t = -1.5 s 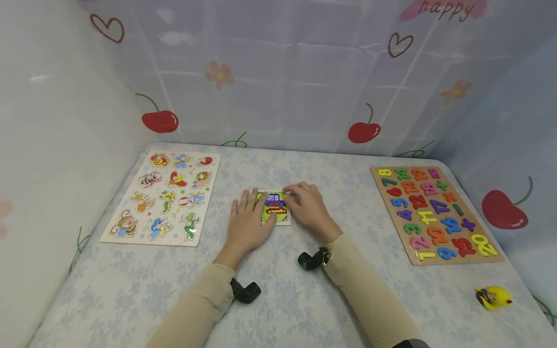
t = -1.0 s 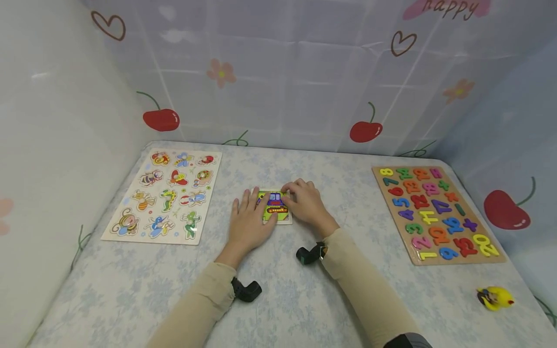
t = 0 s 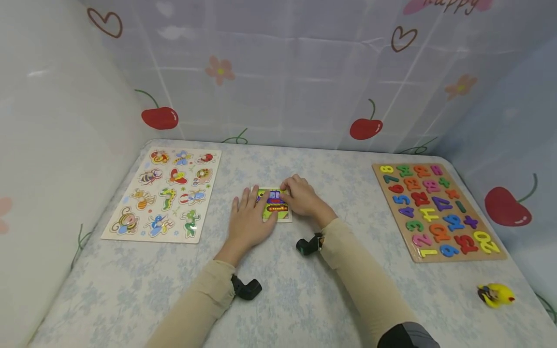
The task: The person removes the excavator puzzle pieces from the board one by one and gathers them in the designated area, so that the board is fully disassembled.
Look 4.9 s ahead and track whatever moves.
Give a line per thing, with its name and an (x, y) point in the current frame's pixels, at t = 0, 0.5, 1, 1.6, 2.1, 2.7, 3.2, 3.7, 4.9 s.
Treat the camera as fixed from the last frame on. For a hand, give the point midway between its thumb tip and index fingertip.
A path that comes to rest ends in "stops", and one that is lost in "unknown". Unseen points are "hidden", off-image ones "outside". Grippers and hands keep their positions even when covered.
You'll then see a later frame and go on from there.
green and purple jigsaw corner piece (cab rear): (282, 194) (282, 194) (282, 194) (282, 194) (282, 194) (282, 193) (282, 191) (283, 192) (346, 179)
right hand: (284, 192) (283, 192) (285, 193) (285, 193) (284, 194) (285, 193) (284, 192) (283, 190) (348, 175)

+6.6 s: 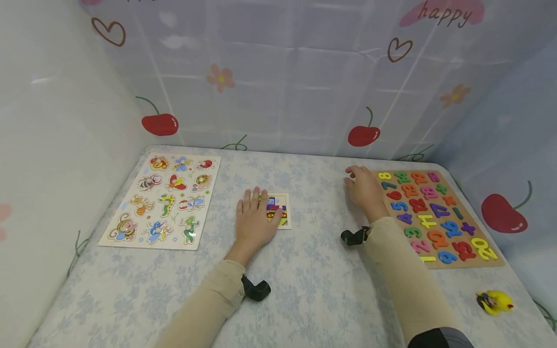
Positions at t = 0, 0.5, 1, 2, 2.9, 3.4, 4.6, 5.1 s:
green and blue jigsaw piece (cab window): (271, 201) (271, 201) (271, 201) (271, 201) (270, 201) (271, 200) (328, 180) (329, 181)
right hand: (348, 176) (327, 175) (297, 187) (276, 202) (276, 203) (276, 202) (332, 180) (336, 181)

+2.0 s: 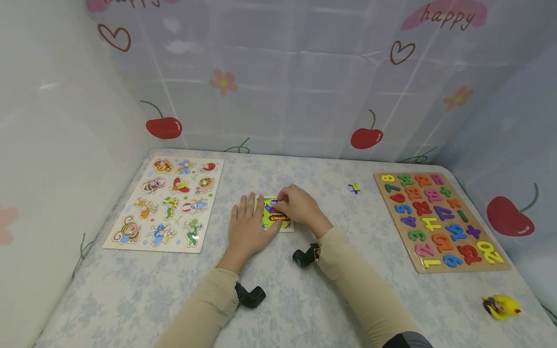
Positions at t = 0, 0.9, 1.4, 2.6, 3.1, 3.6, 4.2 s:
green and blue jigsaw piece (cab window): (272, 203) (273, 203) (273, 202) (331, 182) stops
right hand: (279, 204) (279, 206) (279, 205) (335, 182) (339, 184) (343, 175) (336, 167)

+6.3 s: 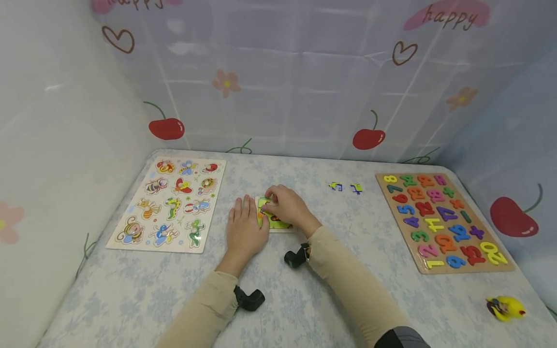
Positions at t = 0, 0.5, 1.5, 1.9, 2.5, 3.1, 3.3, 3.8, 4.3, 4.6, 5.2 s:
green jigsaw corner piece (excavator arm): (264, 202) (268, 194) (318, 181) stops
purple and red jigsaw piece (excavator rear body): (287, 213) (287, 213) (287, 213) (287, 213) (287, 213) (287, 213) (287, 213) (287, 212) (288, 211) (285, 205) (332, 204)
right hand: (266, 203) (270, 195) (319, 181) (320, 182) (302, 189) (291, 208) (290, 209) (290, 211) (291, 210) (293, 204) (338, 200)

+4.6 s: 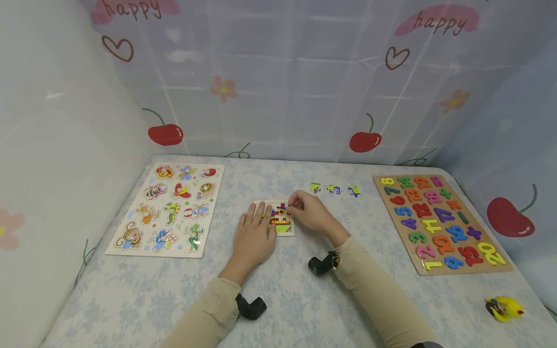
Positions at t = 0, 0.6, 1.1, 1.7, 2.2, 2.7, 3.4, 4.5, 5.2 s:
purple and red jigsaw piece (excavator rear body): (283, 208) (330, 206) (357, 209) stops
purple, red and green jigsaw piece (excavator front body): (274, 216) (274, 216) (274, 216) (274, 216) (274, 216) (274, 216) (274, 216) (274, 213) (284, 204)
right hand: (291, 207) (335, 203) (363, 205) (363, 203) (362, 203) (327, 200) (279, 210) (274, 211) (285, 199)

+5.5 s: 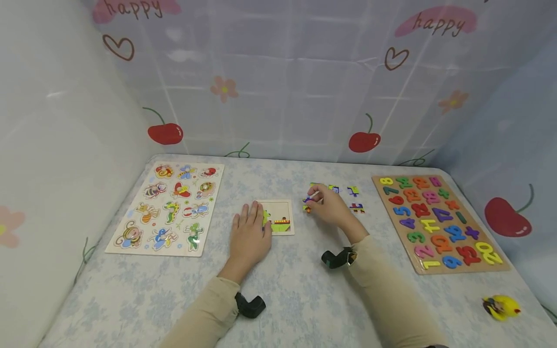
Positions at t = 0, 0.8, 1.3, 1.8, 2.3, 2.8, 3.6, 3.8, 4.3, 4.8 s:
purple, red and green jigsaw piece (excavator front body): (308, 203) (337, 204) (336, 204) (336, 205) (337, 206) (337, 206) (337, 206) (337, 206) (337, 206) hidden
green and orange jigsaw piece (excavator bucket): (265, 216) (265, 216) (265, 216) (265, 216) (265, 216) (265, 216) (261, 215) (261, 215) (265, 207) (300, 201)
right hand: (309, 199) (338, 201) (337, 200) (327, 198) (297, 201) (271, 210) (266, 213) (266, 213) (269, 207) (304, 201)

